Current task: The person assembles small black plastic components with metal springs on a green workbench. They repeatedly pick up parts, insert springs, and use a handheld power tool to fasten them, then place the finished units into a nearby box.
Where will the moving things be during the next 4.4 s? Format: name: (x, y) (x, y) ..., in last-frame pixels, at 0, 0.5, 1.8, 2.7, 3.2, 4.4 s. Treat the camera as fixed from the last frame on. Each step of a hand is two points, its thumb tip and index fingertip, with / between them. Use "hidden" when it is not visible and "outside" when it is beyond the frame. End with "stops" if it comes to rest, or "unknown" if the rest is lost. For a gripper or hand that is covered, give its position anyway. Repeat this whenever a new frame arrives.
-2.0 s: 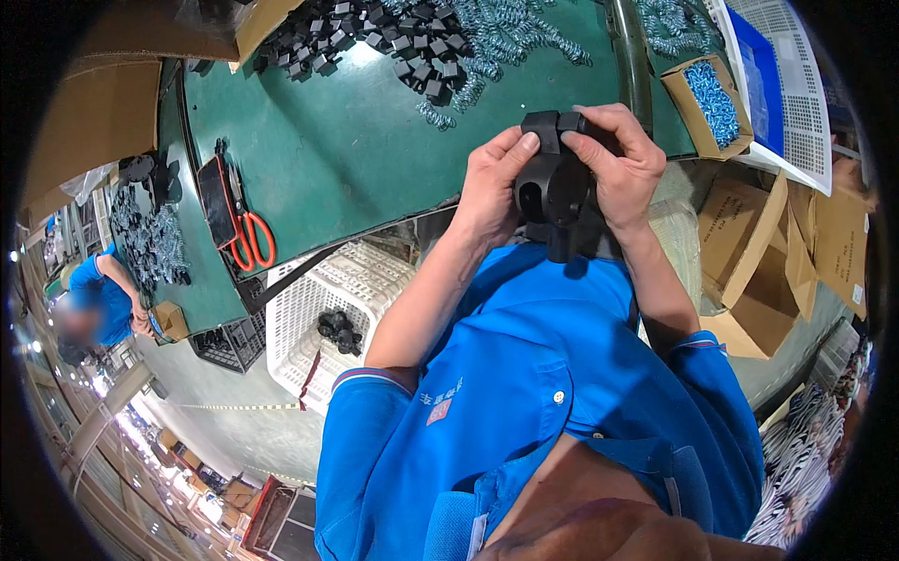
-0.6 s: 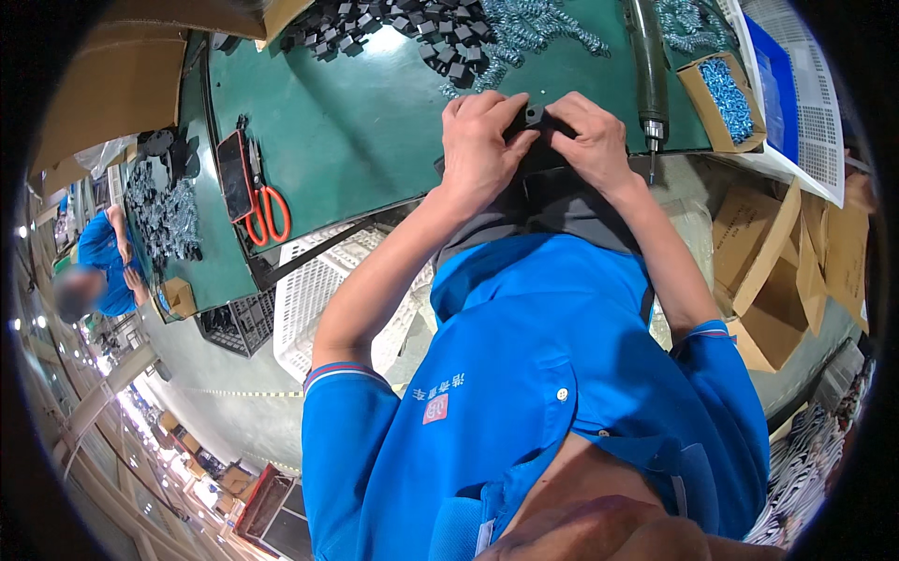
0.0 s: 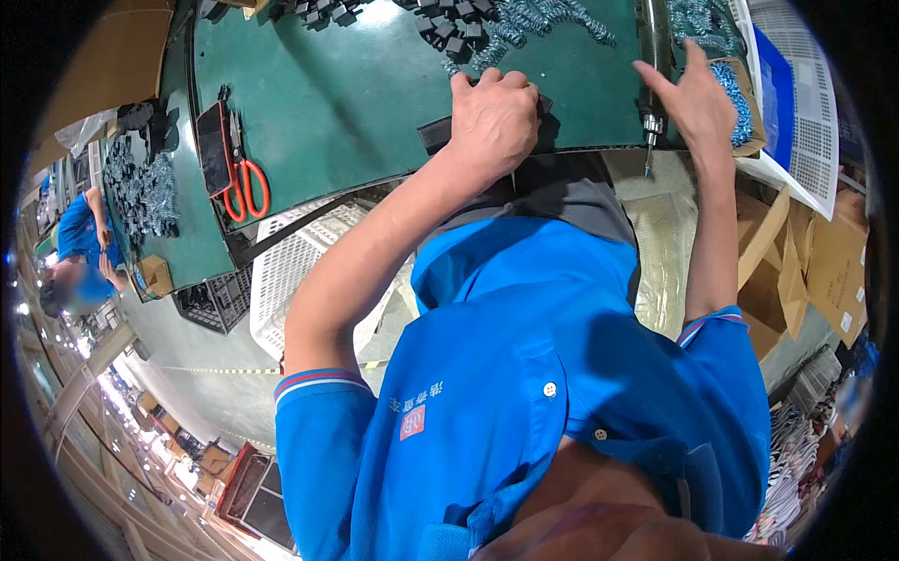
dark green electric screwdriver: (653, 59) (708, 50) (639, 24) (653, 61) stops
black plastic wheel housing: (485, 126) (490, 123) (490, 125) (505, 123) (493, 172) hidden
small black plastic cap: (542, 104) (547, 102) (546, 109) (516, 115) (497, 161) hidden
left hand: (528, 125)/(527, 102) (535, 119)/(534, 93) (537, 127)/(528, 113) (517, 137)/(505, 100) (501, 183)/(491, 151) (416, 266)/(407, 274)
right hand: (636, 69)/(684, 47) (676, 71)/(662, 37) (541, 76)/(530, 11) (650, 95)/(642, 79) (504, 138)/(508, 175) (669, 195)/(682, 189)

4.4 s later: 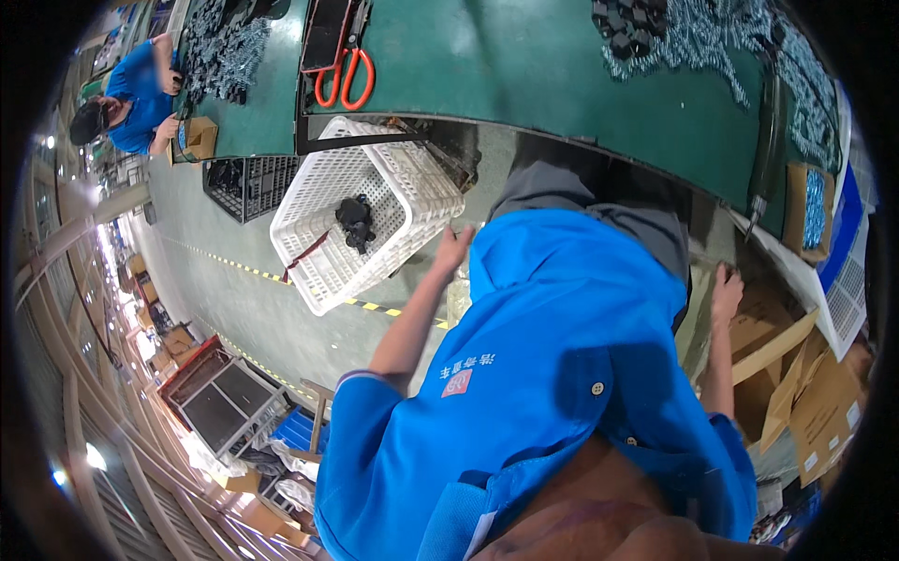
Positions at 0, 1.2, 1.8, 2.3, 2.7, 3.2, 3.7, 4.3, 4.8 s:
left hand: (465, 229)/(451, 234) (473, 222)/(474, 227) (472, 171)/(457, 171) outside outside outside outside unknown
right hand: (720, 265)/(731, 265) (718, 287)/(726, 305) (717, 282)/(718, 278) (684, 18)/(686, 0) outside outside outside outside outside

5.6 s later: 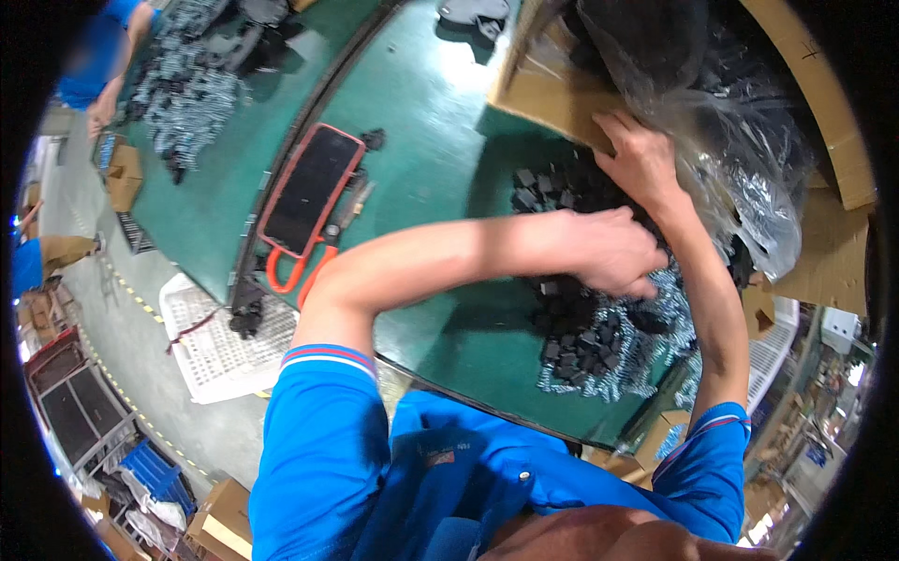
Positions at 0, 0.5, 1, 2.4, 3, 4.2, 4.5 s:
black plastic wheel housing: (473, 14) (460, 107) (444, 236) (537, 401) (545, 404) stops
large cardboard box with plastic liner: (688, 91) (629, 233) stops
left hand: (641, 296)/(640, 270) (460, 31)/(464, 27) (411, 254)/(431, 173) (551, 395)/(557, 362) (588, 362)/(595, 344) (531, 346)/(543, 345) (557, 344)/(563, 338)
right hand: (600, 149)/(596, 116) (619, 231)/(626, 197) (672, 415)/(674, 411) (668, 445)/(669, 440) (588, 464)/(591, 467) (588, 451)/(592, 447) (597, 452)/(605, 447)

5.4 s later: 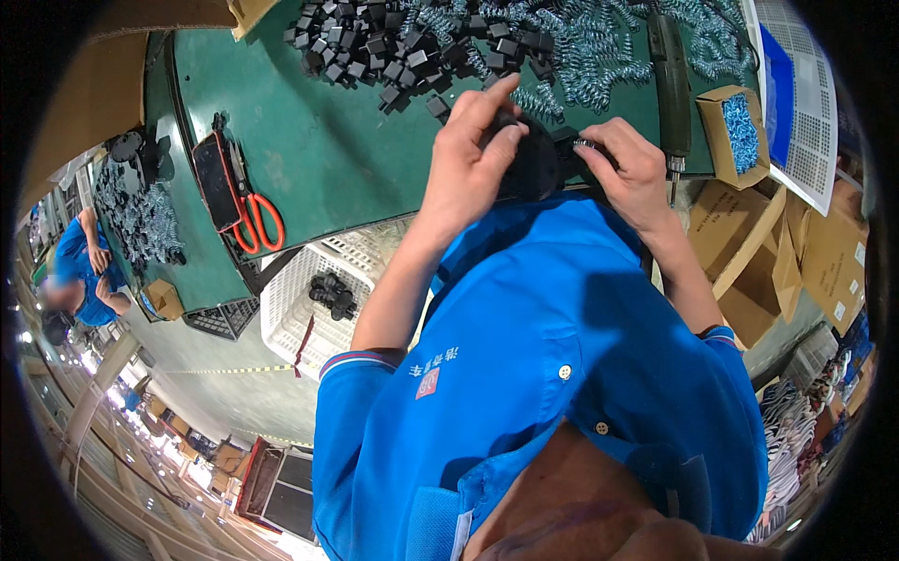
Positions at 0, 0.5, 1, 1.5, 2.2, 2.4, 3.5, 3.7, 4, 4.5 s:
dark green electric screwdriver: (671, 91) (671, 91) (671, 91) (671, 91) (671, 91) (671, 91) (671, 91) (671, 91) (671, 91) (731, 114)
black plastic wheel housing: (528, 160) (544, 159) (544, 158) (541, 159) (540, 216) (546, 215) (544, 163) (514, 171) (494, 167) (498, 167)
small black plastic cap: hidden hidden (613, 162) (585, 140) (565, 152) (569, 155) (565, 154) (570, 157) (548, 151) (560, 145)
metal coil spring: (584, 143) (575, 149) (574, 141) (567, 132) hidden hidden hidden hidden hidden hidden
left hand: (516, 134)/(512, 77) (545, 170)/(526, 77) (541, 159)/(530, 107) (537, 161)/(520, 111) (515, 163)/(543, 163) (532, 170)/(553, 163) (553, 170)/(555, 137) (545, 165)/(548, 140) (533, 169)/(532, 132) (545, 162)/(545, 131)
right hand: (581, 151)/(586, 139) (571, 176)/(564, 129) (614, 177)/(616, 153) (578, 144)/(589, 127) (564, 163)/(572, 137) (563, 168)/(571, 141) (580, 163)/(571, 142) (590, 165)/(589, 131) (642, 100)/(680, 64) (730, 119)/(724, 60)

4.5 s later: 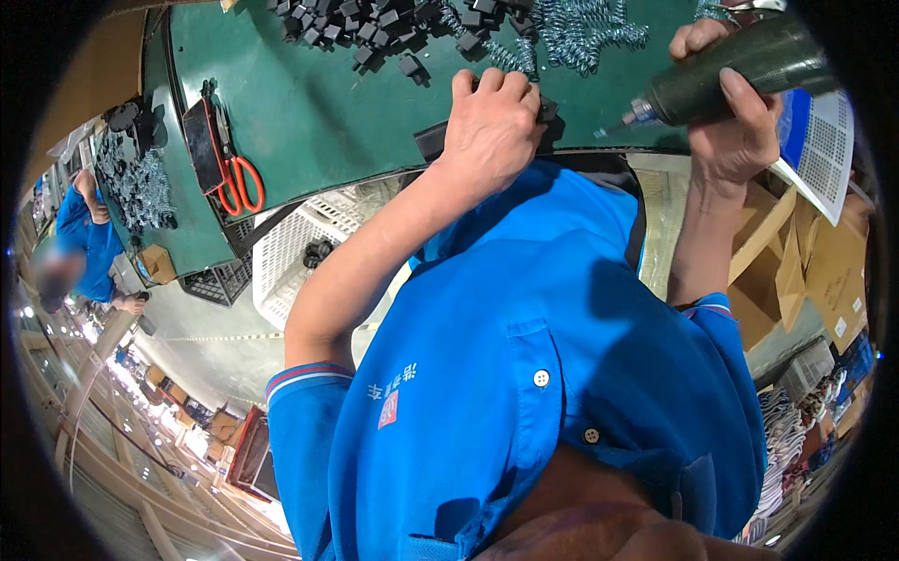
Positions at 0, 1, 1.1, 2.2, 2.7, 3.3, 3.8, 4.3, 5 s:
dark green electric screwdriver: (730, 73) (675, 43) (673, 45) (666, 46) stops
black plastic wheel housing: hidden hidden hidden hidden hidden outside (467, 136) (508, 141) (508, 141)
small black plastic cap: (548, 111) (555, 115) (555, 115) (498, 126) hidden hidden hidden hidden hidden
left hand: (532, 128)/(532, 96) (536, 122)/(533, 108) (536, 122)/(533, 108) (483, 144)/(480, 103) (286, 122)/(267, 106) outside (421, 134)/(444, 97) (467, 63)/(481, 48) (479, 40)/(468, 26)
right hand: (731, 81)/(723, 18) (617, 28)/outside (614, 33)/outside (664, 62)/(686, 42) (747, 114)/(753, 114) (760, 139)/(762, 139) (667, 159)/(670, 153) (641, 175)/(650, 182) (657, 155)/(669, 151)

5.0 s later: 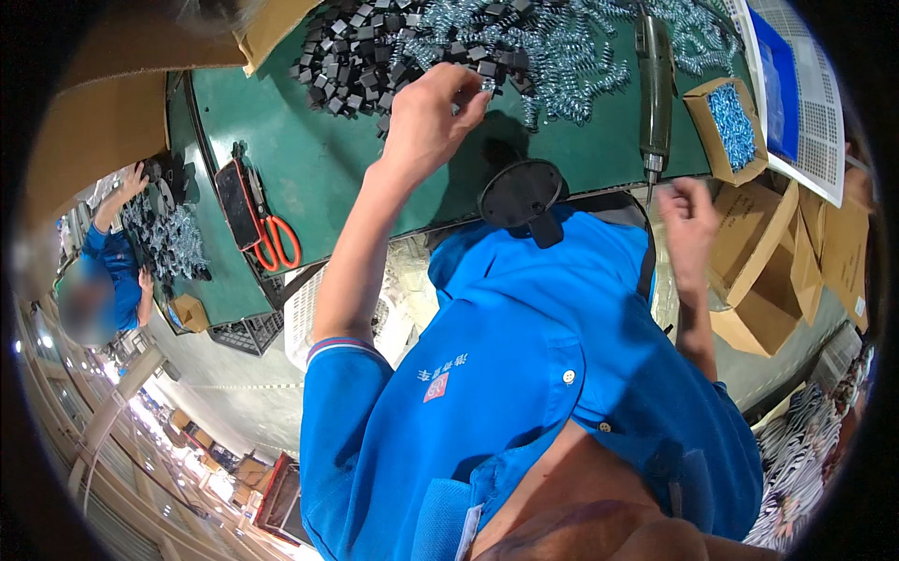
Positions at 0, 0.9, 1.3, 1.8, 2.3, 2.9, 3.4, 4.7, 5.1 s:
black plastic wheel housing: (521, 196) (521, 196) (521, 196) (521, 196) (525, 191) (529, 191) (522, 191) (521, 237) (544, 170)
small black plastic cap: hidden hidden (548, 106) (567, 103) (567, 116) (525, 134) (506, 149) (538, 188) (553, 157)
metal coil spring: (486, 86) (483, 103) (484, 108) (482, 128) (499, 145) (510, 142) hidden hidden hidden
metal coil spring: hidden (504, 110) (513, 102) (535, 114) hidden hidden hidden hidden hidden
left hand: (487, 100)/(476, 87) (479, 113)/(483, 94) (486, 116)/(476, 107) (494, 136)/(477, 134) (504, 155)/(492, 142) (511, 152)/(499, 142) (507, 174)/(481, 163) (508, 203)/(524, 183) (552, 175)/(548, 139)
right hand: (656, 185)/(666, 179) (513, 115)/(508, 112) (522, 117)/(525, 103) (542, 117)/(547, 92) (554, 125)/(553, 100) (531, 149)/(517, 128) (512, 154)/(494, 133) (540, 205)/(541, 181) (571, 166)/(559, 149)

